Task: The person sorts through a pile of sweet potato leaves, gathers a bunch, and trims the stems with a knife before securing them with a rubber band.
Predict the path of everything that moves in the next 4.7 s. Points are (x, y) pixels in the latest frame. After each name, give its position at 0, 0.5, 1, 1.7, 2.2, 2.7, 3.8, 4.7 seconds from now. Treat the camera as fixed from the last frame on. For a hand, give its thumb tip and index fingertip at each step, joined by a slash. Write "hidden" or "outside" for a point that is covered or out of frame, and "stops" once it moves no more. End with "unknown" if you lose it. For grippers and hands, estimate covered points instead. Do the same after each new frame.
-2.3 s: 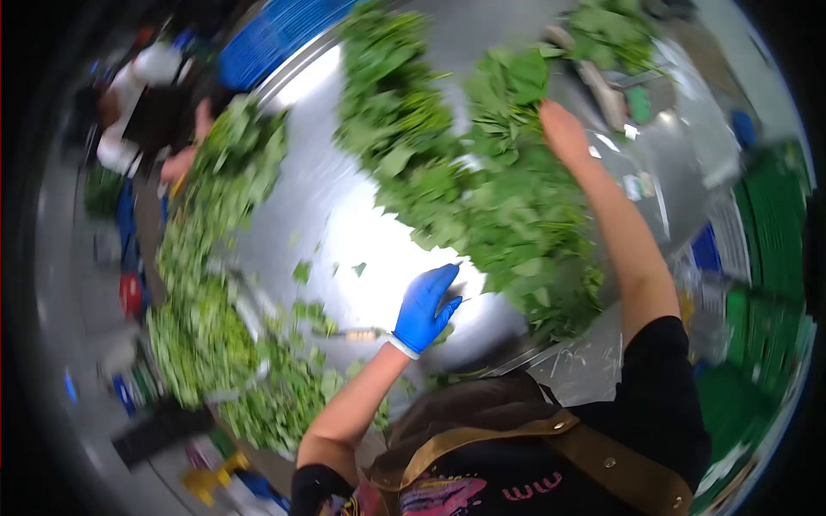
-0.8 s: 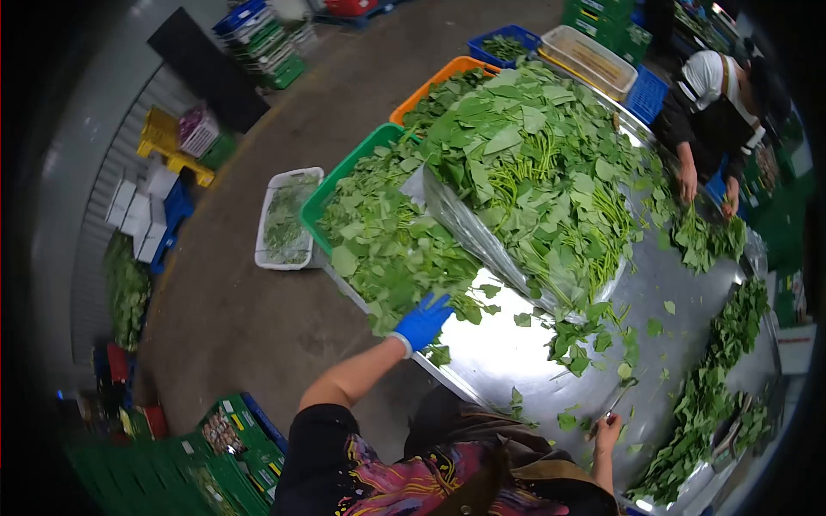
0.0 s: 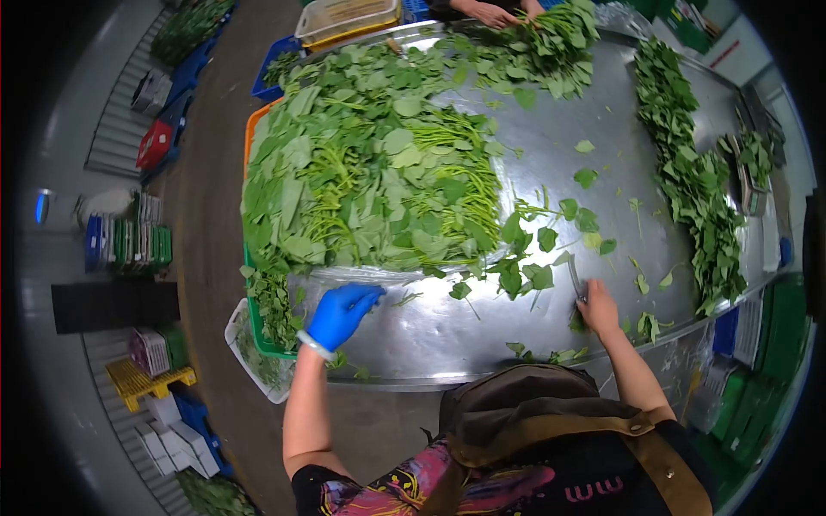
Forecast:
bunch of sweet potato leaves: (329, 187) (329, 187) (331, 169) (310, 162) (279, 145) (305, 165) (192, 173) (444, 339)
left hand: (372, 300)/(381, 292) (331, 212)/(339, 195) (320, 195)/(340, 156) (300, 162)/(312, 146) (277, 143)/(276, 114) (293, 165)/(302, 132) (157, 179)/(158, 168) (435, 325)/(432, 298)
right hand: (582, 302)/(589, 286) (498, 264)/(497, 255) (346, 193)/(353, 171) (340, 200)/(342, 174) (293, 160)/(292, 149) (322, 192)/(329, 184) (314, 227)/(296, 199) (434, 342)/(423, 295)

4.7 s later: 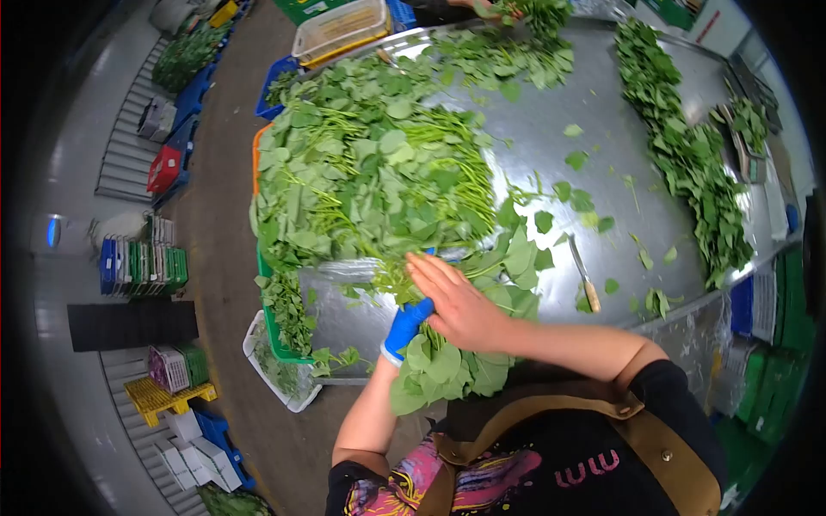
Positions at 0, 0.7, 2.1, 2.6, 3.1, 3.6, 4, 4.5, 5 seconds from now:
wooden-handled knife: (583, 273) (578, 262) (605, 245) stops
bunch of sweet potato leaves: (445, 322) (493, 354) (517, 343) (541, 327) (536, 326) (564, 266) (565, 258) (563, 261) (534, 266)
left hand: (432, 304)/(430, 281) (502, 341)/(512, 316) (505, 319)/(509, 302) (531, 352)/(525, 324) (520, 324)/(532, 322) (558, 297)/(550, 278) (544, 290)/(562, 263) (524, 327)/(524, 322) (531, 298)/(536, 298)
right hand: (427, 315)/(413, 268) (587, 285)/(587, 266) (570, 322)/(570, 283) (554, 355)/(553, 319) (549, 327)/(544, 326) (568, 296)/(569, 281) (595, 294)/(601, 271) (592, 279)/(590, 283) (551, 301)/(550, 307)

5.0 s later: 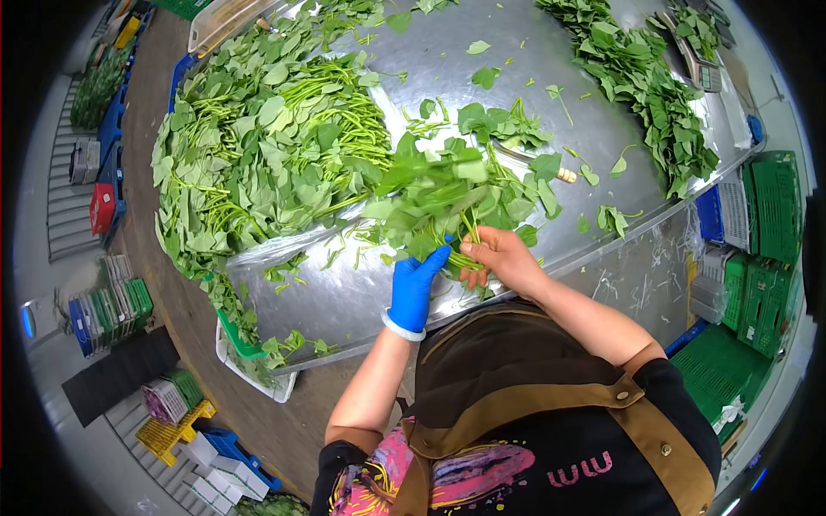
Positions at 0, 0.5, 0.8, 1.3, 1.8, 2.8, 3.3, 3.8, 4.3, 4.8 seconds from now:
bunch of sweet potato leaves: (436, 206) (440, 202) (396, 253) (301, 276) (341, 266) (388, 256) (373, 252) (322, 268) (354, 257) (338, 265)
left hand: (439, 246)/(448, 244) (381, 267)/(386, 252) (406, 262)/(406, 249) (319, 271)/(319, 260) (367, 259)/(376, 237) (441, 257)/(439, 236) (404, 253)/(401, 241) (328, 261)/(334, 246) (390, 270)/(393, 254) (370, 268)/(359, 252)
right hand: (465, 244)/(467, 251) (468, 244)/(470, 257) (435, 287)/(439, 291) (447, 271)/(451, 241) (463, 228)/(458, 224) (455, 245)/(452, 264) (419, 269)/(420, 254) (425, 190)/(422, 186) (409, 265)/(414, 260) (407, 274)/(409, 266)

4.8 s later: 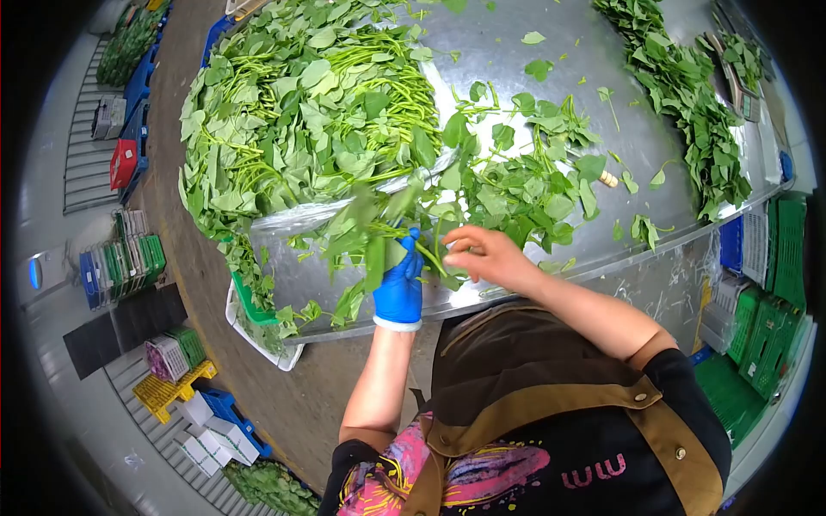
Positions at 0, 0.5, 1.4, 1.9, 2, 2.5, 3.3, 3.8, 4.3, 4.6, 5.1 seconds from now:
bunch of sweet potato leaves: (374, 239) (386, 240) (363, 240) (397, 228) (402, 226) (421, 221) (360, 220) (405, 211) (410, 209) (411, 208) (400, 215)
left hand: (408, 246)/(397, 228) (400, 255)/(404, 241) (385, 240)/(402, 231) (406, 237)/(429, 239) (418, 238)/(440, 237) (457, 231)/(454, 215) (389, 228)/(374, 216) (430, 240)/(444, 228) (437, 225)/(448, 213) (432, 226)/(449, 215) (414, 225)/(423, 210)
right hand: (448, 257)/(449, 249) (449, 254)/(463, 247) (521, 179)/(519, 164) (532, 206)/(532, 200) (523, 216)/(526, 209) (493, 242)/(492, 216) (484, 245)/(486, 202) (451, 260)/(468, 257) (464, 234)/(469, 227) (463, 231)/(465, 223) (473, 230)/(477, 233)

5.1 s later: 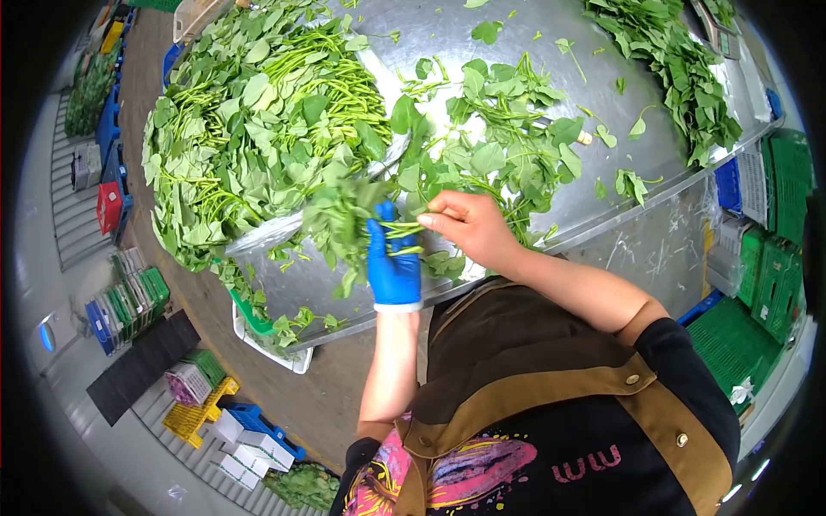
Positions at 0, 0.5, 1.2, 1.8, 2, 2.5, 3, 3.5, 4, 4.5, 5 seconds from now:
bunch of sweet potato leaves: (351, 219) (359, 218) (375, 220) (375, 219) (314, 233) (292, 248) (333, 233) (366, 233) (359, 235) (332, 242) (341, 242)
left hand: (371, 225)/(379, 206) (373, 224)/(389, 216) (398, 222)/(402, 204) (414, 229)/(408, 209) (351, 227)/(343, 209) (310, 250)/(312, 233) (358, 240)/(359, 228) (415, 236)/(400, 220) (397, 238)/(385, 225) (358, 249)/(354, 237) (372, 248)/(376, 234)
right hand: (425, 223)/(431, 224) (420, 237)/(419, 236) (485, 166)/(479, 152) (449, 248)/(450, 237) (461, 264)/(461, 253) (441, 289)/(438, 281) (473, 195)/(483, 187) (436, 249)/(439, 234) (443, 218)/(443, 218) (511, 198)/(504, 175) (501, 201)/(507, 197)

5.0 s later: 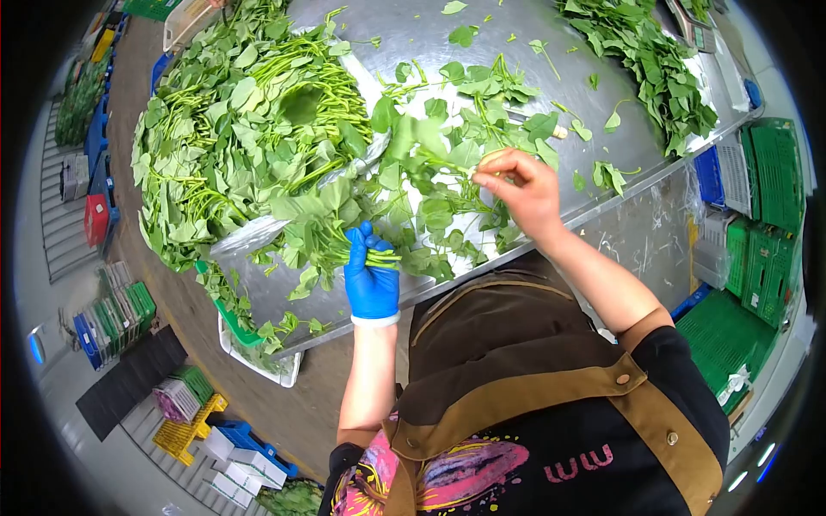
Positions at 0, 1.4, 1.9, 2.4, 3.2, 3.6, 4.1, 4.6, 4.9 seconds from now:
bunch of sweet potato leaves: (323, 232) (349, 223) (359, 217) (363, 217) (307, 228) (339, 219) (332, 236) (408, 192) (412, 200)
left hand: (353, 238)/(357, 224) (373, 232)/(373, 218) (402, 229)/(404, 215) (408, 229)/(394, 213) (353, 223)/(344, 213) (373, 235)/(365, 219) (354, 250)/(364, 231) (438, 223)/(431, 210) (456, 224)/(446, 209)
right hand: (477, 183)/(482, 178) (455, 199)/(445, 217) (421, 228)/(426, 244) (425, 235)/(442, 227) (434, 224)/(427, 219) (429, 230)/(423, 216) (472, 96)/(476, 89) (506, 238)/(517, 230) (512, 252)/(516, 243)

